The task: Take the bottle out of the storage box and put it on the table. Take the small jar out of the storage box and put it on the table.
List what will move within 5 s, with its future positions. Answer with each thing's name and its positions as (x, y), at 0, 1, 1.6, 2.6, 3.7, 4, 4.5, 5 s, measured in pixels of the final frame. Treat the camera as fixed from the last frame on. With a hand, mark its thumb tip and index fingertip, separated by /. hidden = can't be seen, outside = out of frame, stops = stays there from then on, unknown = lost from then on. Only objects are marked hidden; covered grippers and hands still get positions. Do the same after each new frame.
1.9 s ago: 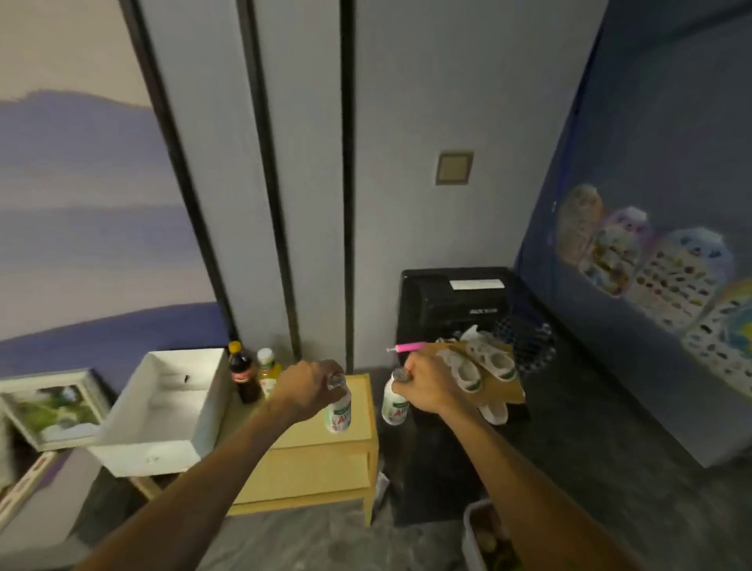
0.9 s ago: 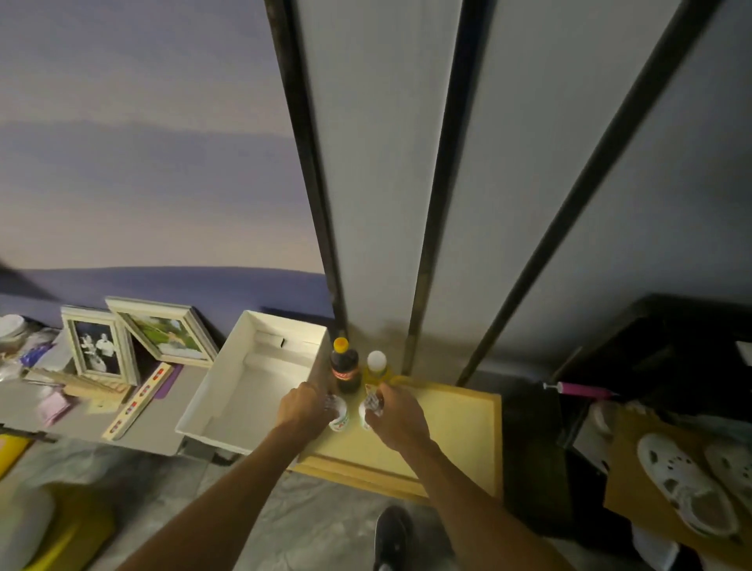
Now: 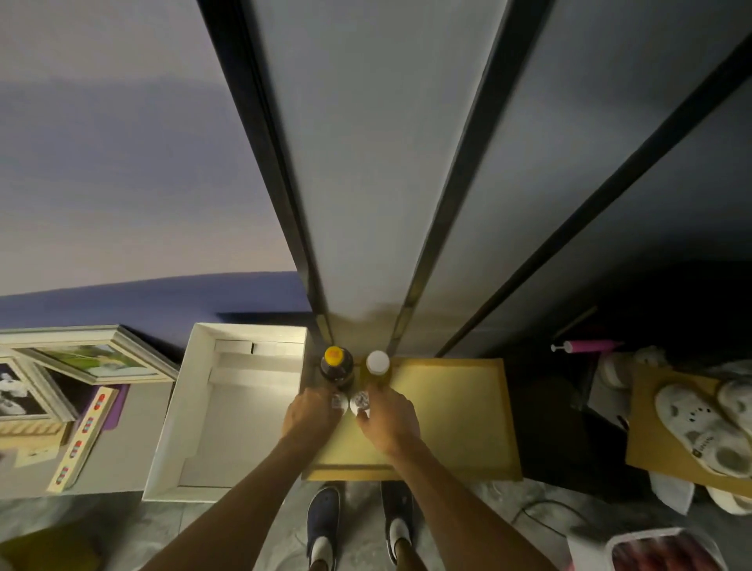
row of small pink jars with gold lids: hidden (663, 566) (663, 566) (663, 566) (646, 565) outside outside outside
left hand: (339, 402)/(331, 401) (410, 441)/(367, 349) outside outside outside/(604, 563) outside/(611, 567) outside outside
right hand: (359, 406)/(367, 396) (456, 453)/(520, 408) outside outside outside/(676, 546) outside/(689, 552) outside outside

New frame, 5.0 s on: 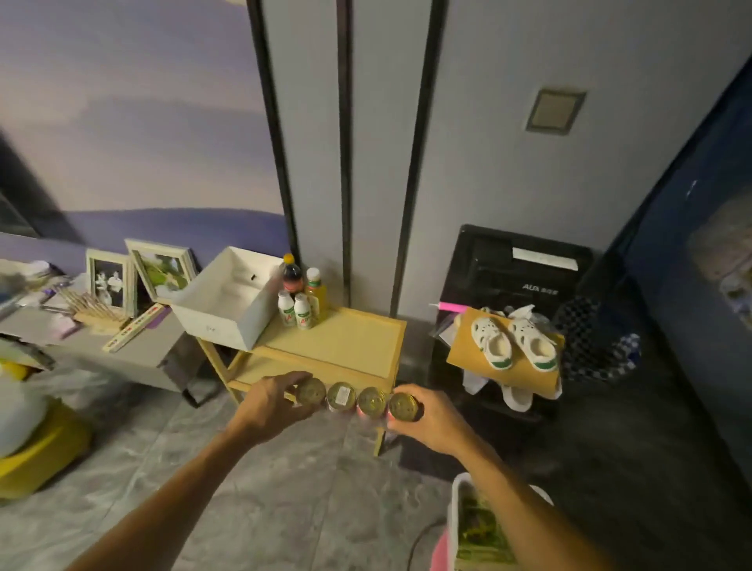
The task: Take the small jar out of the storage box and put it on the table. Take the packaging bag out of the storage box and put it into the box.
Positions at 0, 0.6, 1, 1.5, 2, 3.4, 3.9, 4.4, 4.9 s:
row of small pink jars with gold lids: (356, 400) (290, 336) (298, 317) (301, 327) (299, 338) stops
left hand: (319, 407)/(312, 381) (259, 337)/(257, 323) (273, 315)/(271, 312) (277, 316)/(277, 319) (276, 327)/(275, 328) (276, 274)/(278, 245) (357, 410)/(368, 350) outside/(451, 525) outside/(490, 534)
right hand: (390, 425)/(394, 397) (314, 353)/(322, 332) (317, 330)/(325, 319) (316, 339)/(325, 329) (320, 350)/(326, 340) (315, 301)/(377, 299) (430, 539)/outside outside outside

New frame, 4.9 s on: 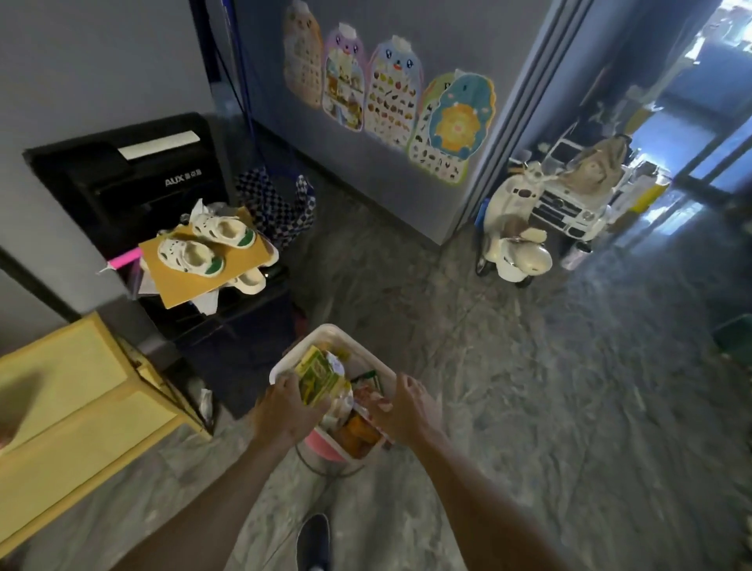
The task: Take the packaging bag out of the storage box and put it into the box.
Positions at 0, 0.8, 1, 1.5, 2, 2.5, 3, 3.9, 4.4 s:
green snack bag: (314, 374) (316, 375) (313, 372) (292, 352) (107, 383) outside outside outside outside
clear snack bag with yellow edge: (337, 410) (337, 410) (340, 407) (337, 375) (217, 341) outside outside outside outside
left hand: (332, 395)/(301, 385) (343, 392)/(316, 379) (332, 384)/(314, 380) (284, 359)/(284, 371) (73, 406)/(52, 406) outside outside outside outside
right hand: (366, 391)/(394, 376) (331, 424)/(341, 387) (339, 407)/(333, 391) (342, 369)/(344, 371) (229, 337)/(238, 331) outside outside outside outside

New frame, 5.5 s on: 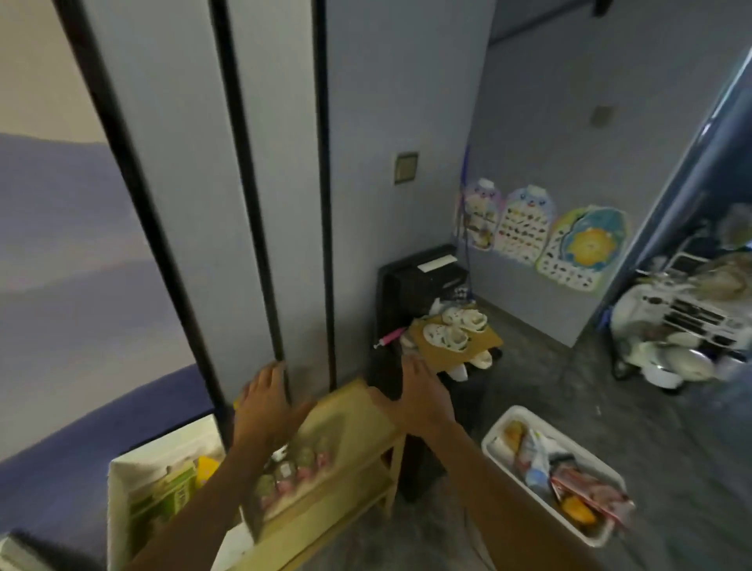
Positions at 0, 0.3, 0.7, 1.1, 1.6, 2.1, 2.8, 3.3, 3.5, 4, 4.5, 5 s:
blue and white snack bag: (535, 460) (535, 460) (535, 460) (535, 460) (535, 460) (522, 460) (514, 368) (414, 341) (355, 359) (181, 460) (135, 474) (119, 490)
red and white wafer pack: (591, 491) (591, 491) (591, 491) (591, 491) (591, 491) (577, 487) (585, 378) (474, 328) (414, 338) (265, 402) (205, 414) (181, 439)
left hand: (316, 389)/(283, 364) (464, 408)/(420, 370) (615, 455)/(553, 413) (619, 431)/(579, 425) (570, 438)/(546, 426) (527, 476)/(515, 474) (516, 390)/(511, 396) (422, 368)/(417, 384) (362, 388)/(353, 396) (208, 494)/(207, 494) (149, 506)/(138, 494) (133, 513)/(124, 508)
right hand: (369, 381)/(406, 346) (530, 422)/(563, 393) (699, 490)/(742, 474) (673, 458)/(711, 457) (612, 471)/(622, 457) (599, 515)/(609, 503) (599, 404)/(605, 384) (491, 358)/(486, 322) (431, 371)/(428, 337) (293, 430)/(289, 389) (224, 438)/(228, 402) (189, 462)/(209, 435)

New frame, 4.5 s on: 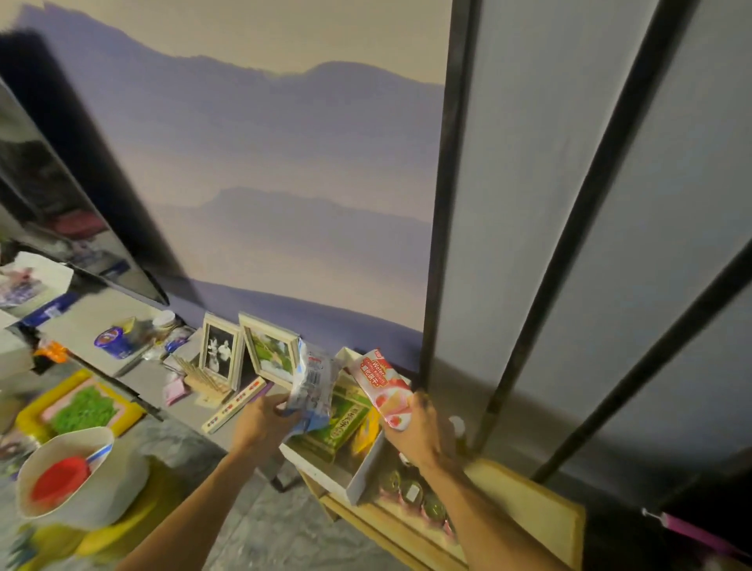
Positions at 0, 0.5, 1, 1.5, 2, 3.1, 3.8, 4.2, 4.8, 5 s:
blue and white snack bag: (313, 384) (323, 384) (341, 386) (340, 390) (341, 365) stops
red and white wafer pack: (383, 389) (369, 386) (364, 392) (359, 398) (350, 419) stops
left hand: (304, 412)/(305, 399) (313, 398)/(315, 388) (339, 402)/(327, 384) (337, 397)/(326, 382) (374, 381)/(370, 341) unknown
right hand: (379, 421)/(412, 394) (358, 404)/(389, 398) (337, 417)/(376, 425) (333, 413)/(376, 408) (396, 417)/(451, 418) unknown

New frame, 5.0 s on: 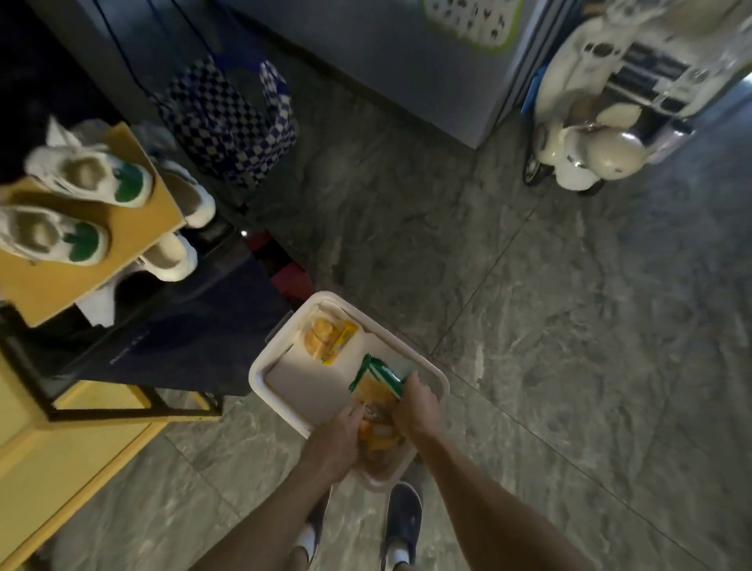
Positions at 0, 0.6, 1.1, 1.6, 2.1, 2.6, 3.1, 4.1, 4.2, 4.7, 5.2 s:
orange snack packet: (375, 433) (264, 224) outside hidden hidden hidden outside outside outside outside outside
green and yellow cracker packet: (377, 386) (386, 236) (102, 198) outside hidden outside outside outside outside outside outside
left hand: (358, 433)/(367, 424) (263, 259)/(249, 218) outside unknown
right hand: (393, 396)/(400, 385) (398, 251)/(425, 242) (117, 228)/(184, 193) outside unknown

